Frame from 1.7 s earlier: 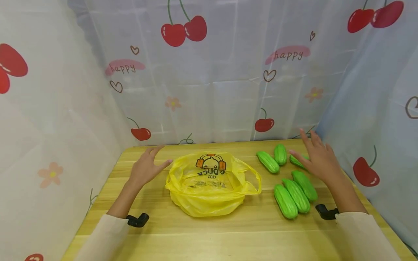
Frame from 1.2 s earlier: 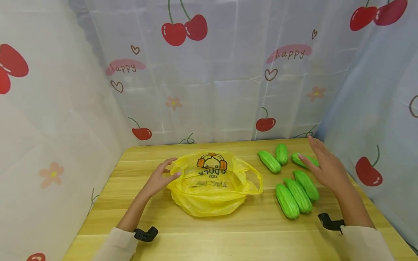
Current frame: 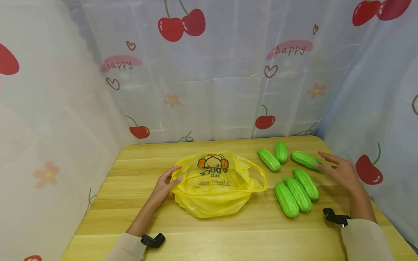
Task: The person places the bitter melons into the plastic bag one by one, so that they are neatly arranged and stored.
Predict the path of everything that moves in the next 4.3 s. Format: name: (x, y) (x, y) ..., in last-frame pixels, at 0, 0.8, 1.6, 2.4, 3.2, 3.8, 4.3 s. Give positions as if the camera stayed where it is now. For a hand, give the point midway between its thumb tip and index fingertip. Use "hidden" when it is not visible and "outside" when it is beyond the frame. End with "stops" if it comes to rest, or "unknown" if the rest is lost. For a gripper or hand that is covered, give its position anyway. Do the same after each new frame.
green bitter melon: (306, 160) (306, 160) (306, 160) (309, 159) (308, 148) (294, 146) (284, 147)
right hand: (319, 158) (313, 161) (314, 162) (318, 162) (318, 151) (305, 148) (295, 150)

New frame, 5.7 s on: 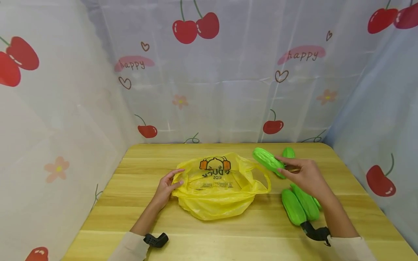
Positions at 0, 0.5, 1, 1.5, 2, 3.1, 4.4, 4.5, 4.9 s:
green bitter melon: (269, 162) (255, 168) (243, 172) (229, 176) (218, 178) (203, 176) (198, 179) stops
right hand: (278, 165) (264, 171) (251, 175) (237, 179) (224, 180) (207, 175) (202, 178) (202, 179) (200, 182)

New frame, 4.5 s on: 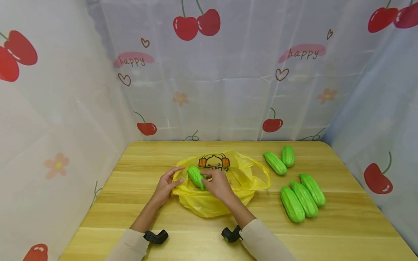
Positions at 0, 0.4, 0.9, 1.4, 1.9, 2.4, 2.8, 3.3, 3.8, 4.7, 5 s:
right hand: (202, 176) (200, 180) (201, 176) (202, 168) (213, 161) (241, 162) (266, 163) (294, 162) (316, 164) (318, 178) (316, 180)

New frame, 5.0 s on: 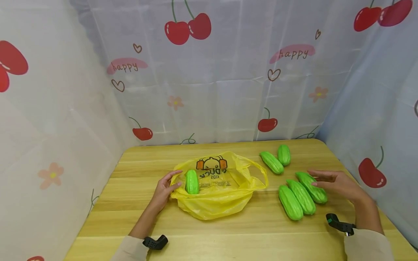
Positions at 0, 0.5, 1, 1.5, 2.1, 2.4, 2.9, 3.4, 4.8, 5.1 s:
green bitter melon: (312, 187) (311, 188) (310, 187) (310, 185) (312, 173) (311, 168) (297, 163) (281, 161) (227, 165) (218, 168)
right hand: (313, 177) (312, 182) (312, 182) (313, 179) (317, 168) (317, 164) (303, 160) (285, 157) (231, 162) (220, 164)

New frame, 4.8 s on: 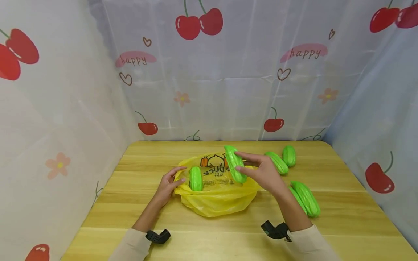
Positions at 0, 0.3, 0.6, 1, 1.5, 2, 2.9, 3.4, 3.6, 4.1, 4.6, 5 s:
green bitter melon: (235, 164) (225, 166) (218, 168) (215, 170) (212, 173) (210, 176) (207, 178) stops
right hand: (237, 161) (226, 163) (220, 165) (216, 167) (211, 169) (210, 171) (208, 176) (208, 176) (208, 176) (207, 177) (210, 173) (213, 166)

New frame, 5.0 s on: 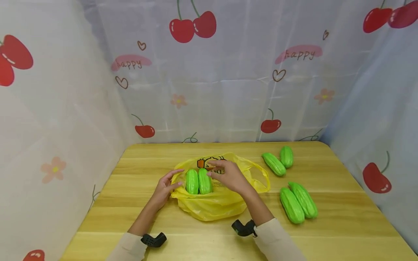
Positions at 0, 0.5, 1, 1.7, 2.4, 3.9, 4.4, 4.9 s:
right hand: (209, 168) (214, 165) (233, 165) (266, 169) (300, 174) (305, 194) stops

